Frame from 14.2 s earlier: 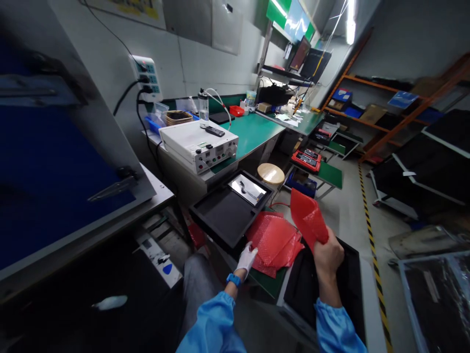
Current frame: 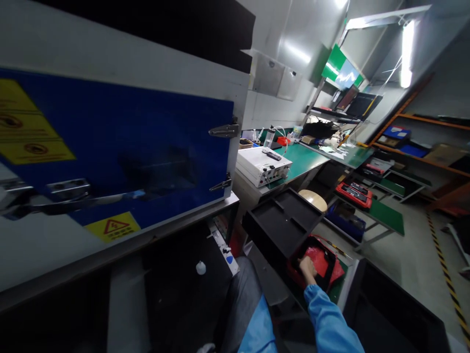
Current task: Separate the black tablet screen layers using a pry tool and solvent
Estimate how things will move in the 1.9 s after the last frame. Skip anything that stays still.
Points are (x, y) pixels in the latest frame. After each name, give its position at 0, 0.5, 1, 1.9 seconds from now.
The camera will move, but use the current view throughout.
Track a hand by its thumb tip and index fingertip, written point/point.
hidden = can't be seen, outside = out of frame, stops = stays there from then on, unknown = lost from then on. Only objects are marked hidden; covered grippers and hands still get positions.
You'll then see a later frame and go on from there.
black plastic tray: (283, 226) (283, 226) (283, 223) (290, 201)
bunch of thin black plastic frames: hidden hidden (340, 271) (277, 235)

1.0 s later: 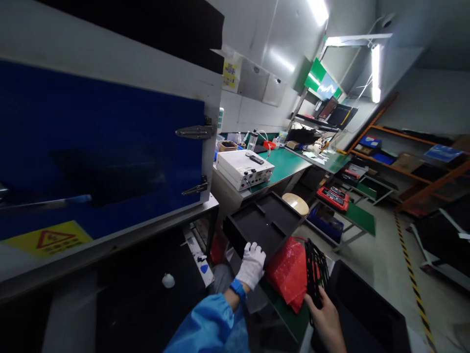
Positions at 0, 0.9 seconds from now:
black plastic tray: (263, 227) (269, 205)
bunch of thin black plastic frames: (316, 275) (257, 239)
left hand: (264, 271)/(266, 256) (267, 220)/(265, 213)
right hand: (301, 291)/(305, 289) (247, 244)/(250, 236)

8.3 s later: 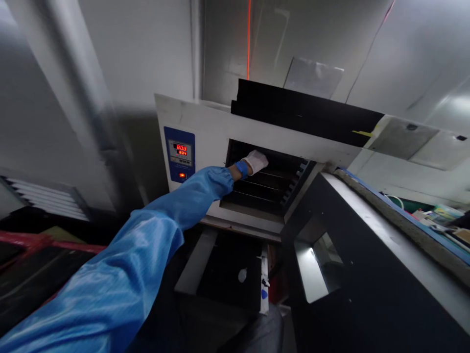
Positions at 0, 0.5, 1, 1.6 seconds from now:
left hand: (260, 168)/(259, 167) (257, 181)/(262, 173) (253, 178)/(259, 173) (259, 171)/(255, 169)

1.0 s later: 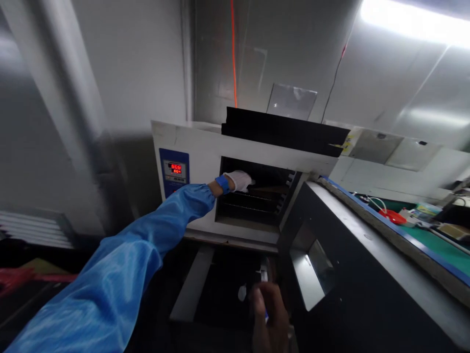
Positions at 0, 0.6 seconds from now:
right hand: (253, 289)/(250, 290) (238, 201)/(249, 187)

